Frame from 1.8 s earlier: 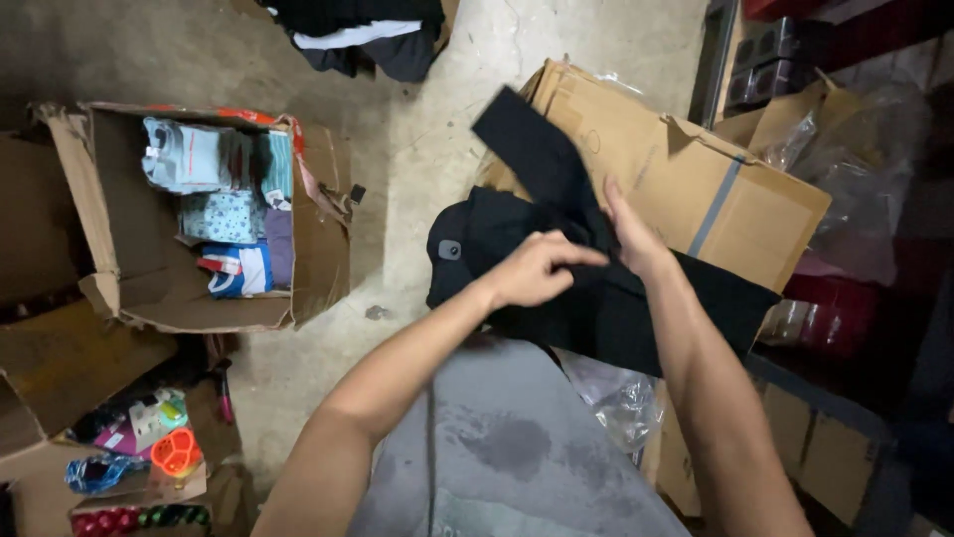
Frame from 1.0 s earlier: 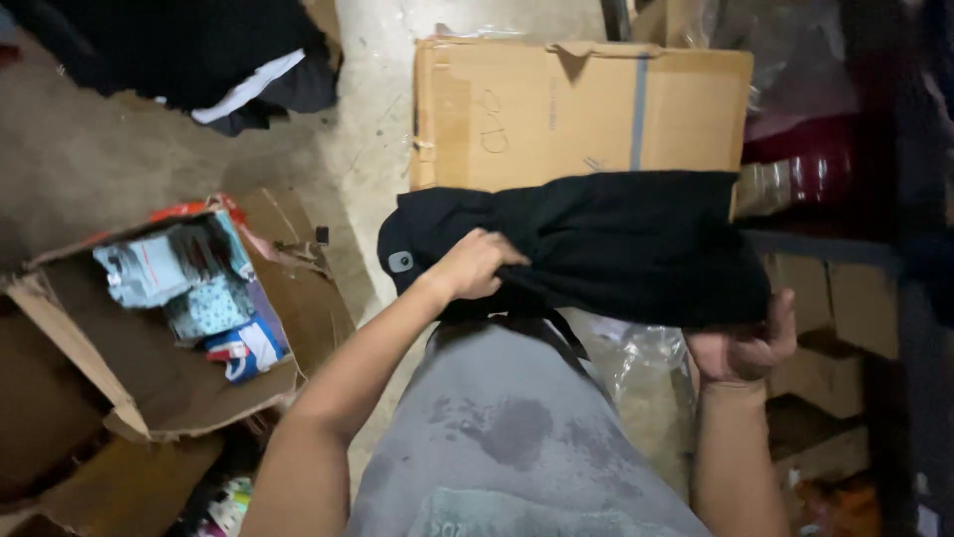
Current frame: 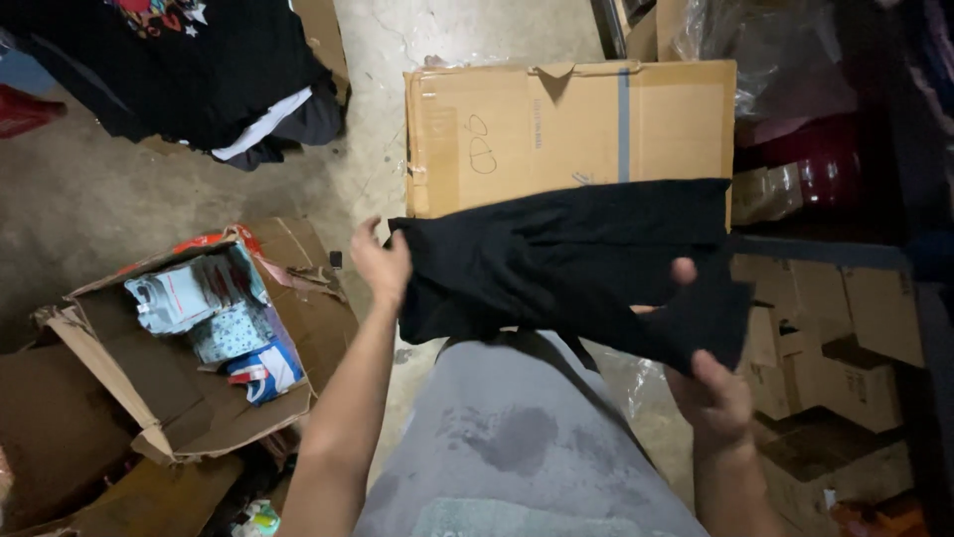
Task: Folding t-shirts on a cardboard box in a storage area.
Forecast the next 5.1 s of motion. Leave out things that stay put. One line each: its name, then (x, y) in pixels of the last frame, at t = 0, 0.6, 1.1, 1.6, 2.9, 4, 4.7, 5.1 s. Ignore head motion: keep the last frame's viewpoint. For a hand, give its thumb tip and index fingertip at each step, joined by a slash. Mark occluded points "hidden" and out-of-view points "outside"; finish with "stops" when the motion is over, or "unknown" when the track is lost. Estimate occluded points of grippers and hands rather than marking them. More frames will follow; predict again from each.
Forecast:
black long-sleeved zip top: (563, 265) (565, 254) (562, 254) (550, 258) (537, 260) (509, 268) (534, 269) (542, 269)
left hand: (403, 230)/(391, 220) (509, 246)/(514, 226) (508, 296)/(497, 256) (469, 313)/(467, 223) (393, 255)/(388, 249) (355, 249)/(333, 252) (373, 259)/(353, 236) (373, 236)/(352, 237)
right hand: (700, 360)/(685, 270) (618, 379)/(574, 311) (650, 267)/(638, 257) (769, 295)/(761, 280) (737, 290)/(720, 265) (635, 222)/(661, 206) (700, 225)/(715, 225) (687, 226)/(712, 220)

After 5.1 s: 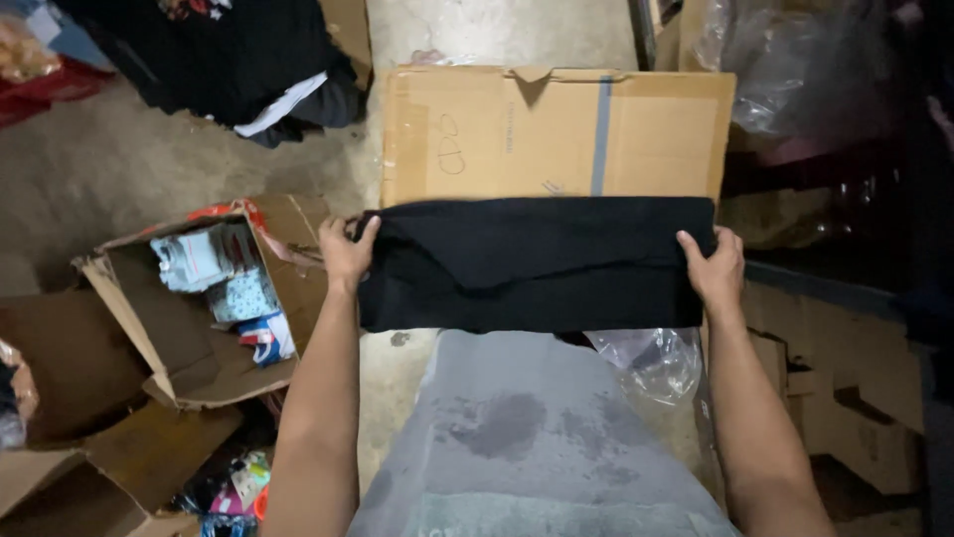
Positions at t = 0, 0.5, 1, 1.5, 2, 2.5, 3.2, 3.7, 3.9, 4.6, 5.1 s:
black long-sleeved zip top: (534, 264) (546, 247) (537, 220) (530, 233) (536, 232) (529, 233) (558, 215) (560, 222) (557, 227) (544, 254) (550, 266)
left hand: (371, 218)/(352, 219) (370, 203)/(372, 204) (399, 174)/(377, 138) (400, 166)/(400, 147) (404, 169)/(402, 160) (454, 200)/(452, 169) (451, 250)/(430, 218) (403, 253)/(395, 248) (424, 261)/(413, 236) (484, 227)/(485, 214) (478, 271)/(497, 244)
right hand: (686, 232)/(714, 228) (703, 230)/(735, 234) (608, 237)/(623, 210) (522, 234)/(521, 227) (568, 249)/(576, 229) (704, 225)/(729, 216) (724, 230)/(743, 229) (739, 230)/(756, 216) (732, 232)/(761, 210) (691, 242)/(691, 212) (709, 242)/(697, 213)

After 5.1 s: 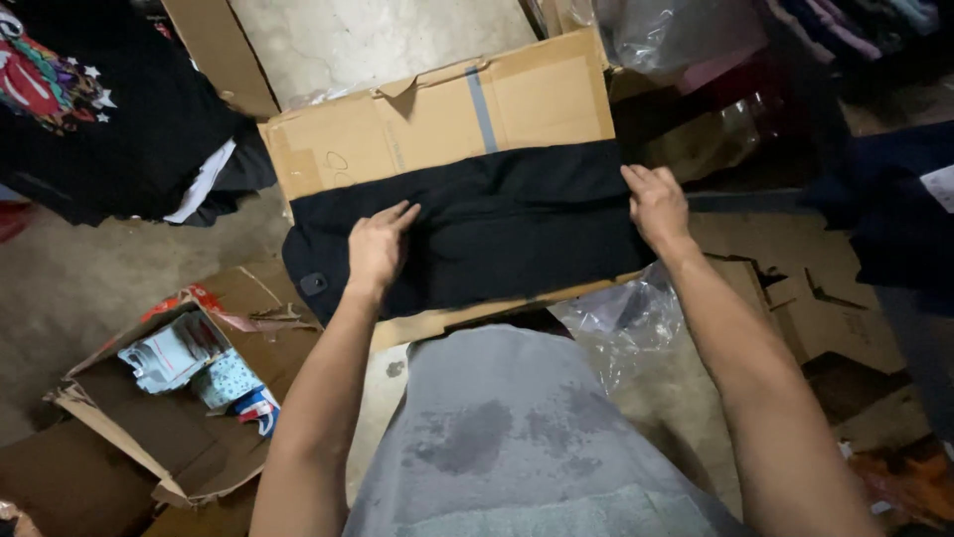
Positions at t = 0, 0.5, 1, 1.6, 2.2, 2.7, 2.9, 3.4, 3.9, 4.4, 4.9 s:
black long-sleeved zip top: (474, 228) (476, 207) (511, 161) (490, 160) (449, 167) (438, 162) (430, 167) (435, 219) (436, 228) (432, 236) (473, 216)
left hand: (400, 237)/(416, 208) (400, 242)/(384, 201) (343, 215)/(333, 192) (371, 208)/(367, 184) (487, 190)/(470, 167) (483, 232)/(485, 178) (509, 266)/(482, 207) (430, 252)/(441, 245) (402, 264)/(378, 251) (424, 259)/(414, 252) (372, 261)/(339, 232)
right hand: (636, 196)/(623, 166) (667, 201)/(675, 180) (691, 183)/(733, 179) (659, 159)/(684, 119) (566, 194)/(587, 170) (541, 176)/(542, 163) (494, 192)/(506, 164) (419, 240)/(426, 198) (427, 248)/(423, 208) (393, 320)/(394, 256) (501, 218)/(508, 188)

